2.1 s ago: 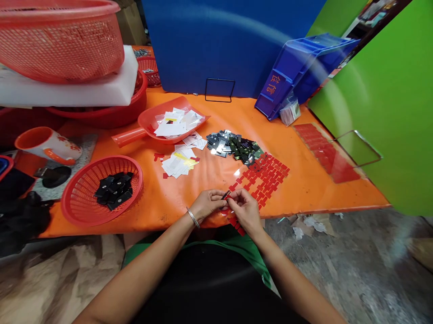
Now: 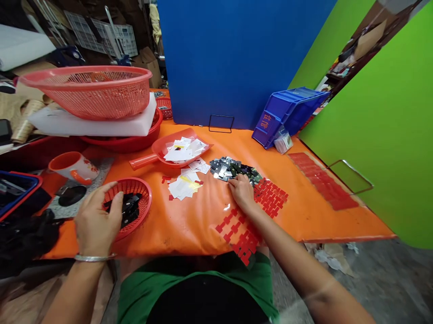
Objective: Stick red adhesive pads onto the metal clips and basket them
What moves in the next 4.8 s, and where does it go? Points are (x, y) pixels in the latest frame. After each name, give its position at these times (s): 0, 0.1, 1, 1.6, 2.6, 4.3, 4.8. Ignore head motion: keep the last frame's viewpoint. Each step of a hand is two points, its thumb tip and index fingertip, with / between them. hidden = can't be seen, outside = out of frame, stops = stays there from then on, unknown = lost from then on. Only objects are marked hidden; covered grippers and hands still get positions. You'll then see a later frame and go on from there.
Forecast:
sheet of red adhesive pads: (252, 218) (252, 218) (252, 218) (252, 218) (260, 216) (260, 215) (262, 211)
dark metal clip: hidden hidden (224, 182) (196, 203) (199, 206) (243, 191) (243, 205)
small red adhesive pad: hidden hidden hidden hidden hidden (257, 200) (252, 208)
left hand: (124, 193)/(121, 182) (140, 197)/(141, 189) (203, 203)/(204, 207) (197, 206)/(200, 206) (201, 209)/(198, 207) (247, 193)/(243, 193) (243, 211)/(243, 205)
right hand: (230, 182)/(229, 185) (227, 180)/(228, 183) (225, 184)/(226, 184) (212, 208)/(205, 198) (262, 202)/(262, 203) (260, 198)/(260, 201) (252, 208)/(256, 210)

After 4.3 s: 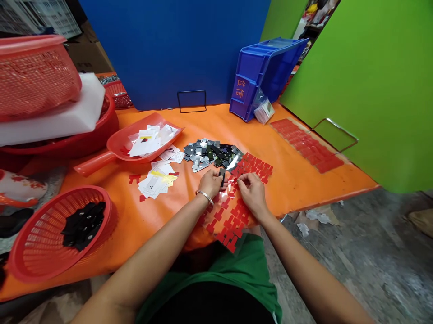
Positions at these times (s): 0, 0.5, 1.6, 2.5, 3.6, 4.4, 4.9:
dark metal clip: (222, 175) (221, 191) (216, 204) (217, 204) (217, 203) (217, 203) (213, 202)
small red adhesive pad: (237, 181) (229, 193) (220, 203) (221, 203) (220, 200) hidden hidden
left hand: (227, 175)/(222, 177) (222, 197)/(221, 191) (220, 210)/(220, 203) (220, 210)/(219, 203) (219, 207)/(219, 204) (221, 206)/(220, 203) (215, 198)/(215, 197)
right hand: (241, 179)/(240, 182) (230, 193)/(235, 194) (220, 204)/(225, 203) (220, 203)/(225, 203) (225, 199)/(225, 201) (221, 198)/(233, 186) (221, 182)/(221, 193)

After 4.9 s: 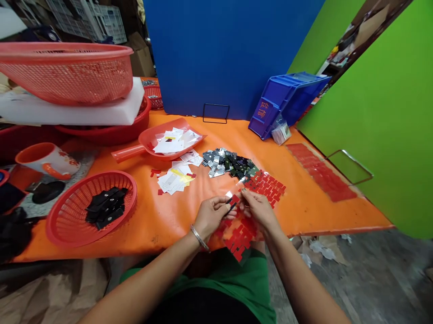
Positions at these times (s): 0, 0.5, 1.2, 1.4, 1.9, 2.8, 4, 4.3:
dark metal clip: hidden (216, 173) (202, 191) (199, 199) (195, 200) (224, 203) (240, 181) (240, 182)
left hand: (234, 203)/(233, 202) (106, 185)/(106, 180) (195, 197)/(192, 181) (196, 200)/(198, 199) (194, 201)/(195, 202) (229, 206)/(223, 208) (244, 184)/(240, 182) (243, 183)/(241, 182)
right hand: (240, 190)/(237, 200) (212, 173)/(215, 172) (211, 191)/(205, 193) (208, 198)/(200, 197) (207, 202)/(199, 199) (259, 188)/(256, 189) stops

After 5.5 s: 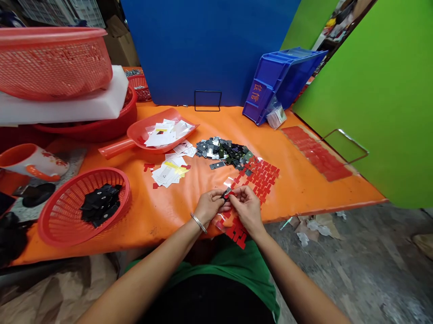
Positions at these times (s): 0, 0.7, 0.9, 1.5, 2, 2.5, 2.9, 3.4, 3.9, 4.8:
dark metal clip: (217, 165) (217, 165) (217, 165) (217, 165) (217, 165) (217, 165) (217, 165) (216, 166) (202, 196) (194, 193)
left hand: (228, 201)/(227, 194) (225, 201)/(227, 194) (228, 200)/(228, 194) (228, 197)/(227, 194) (227, 197)/(227, 194) (229, 196)/(228, 194) (225, 189)/(224, 187) (104, 180)/(100, 172) (204, 201)/(205, 178) (192, 192)/(192, 193)
right hand: (230, 194)/(235, 194) (230, 194)/(235, 194) (230, 193)/(234, 193) (233, 192)/(234, 193) (230, 190)/(234, 192) (229, 187)/(232, 190) (234, 175)/(230, 180) (218, 163)/(214, 165) (208, 193)/(206, 197) (203, 197)/(197, 190)

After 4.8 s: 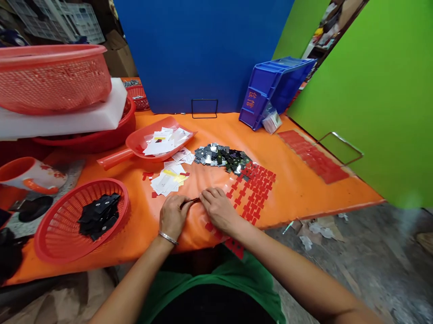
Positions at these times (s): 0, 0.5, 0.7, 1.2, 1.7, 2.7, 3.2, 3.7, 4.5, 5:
dark metal clip: (194, 201) (210, 191) (231, 192) (232, 191) (245, 189) (245, 187) (237, 204) (226, 213) stops
small red adhesive pad: hidden hidden hidden hidden hidden (262, 198) (250, 206) (230, 214) stops
left hand: (192, 200)/(191, 201) (211, 194)/(208, 194) (232, 195)/(228, 194) (232, 195)/(231, 193) (245, 191)/(242, 190) (245, 190)/(244, 188) (239, 210)/(238, 203) (230, 221)/(230, 214) (227, 221)/(231, 214) (230, 216)/(230, 213)
right hand: (203, 205)/(196, 198) (260, 193)/(258, 195) (261, 195)/(257, 196) (263, 197)/(261, 197) (263, 197)/(261, 199) (263, 197)/(265, 198) (252, 204)/(258, 205) (230, 214)/(236, 214) (229, 213)/(234, 213) (230, 214)/(232, 215)

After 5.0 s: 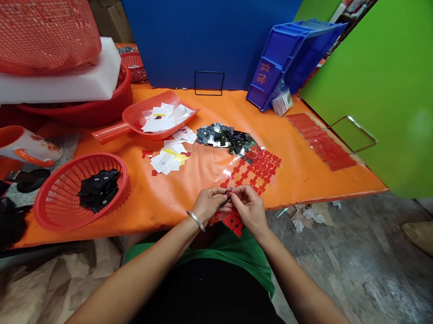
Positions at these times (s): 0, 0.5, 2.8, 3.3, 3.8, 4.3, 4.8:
sheet of red adhesive pads: (250, 183) (250, 183) (266, 186) stops
left hand: (231, 196)/(231, 193) (228, 196)/(231, 193) (198, 196)/(206, 190) stops
right hand: (231, 194)/(233, 195) (234, 189)/(235, 191) (293, 147)/(296, 149) (238, 153)/(250, 141) (226, 155)/(232, 142) (218, 160)/(219, 151) (248, 160)/(244, 160)

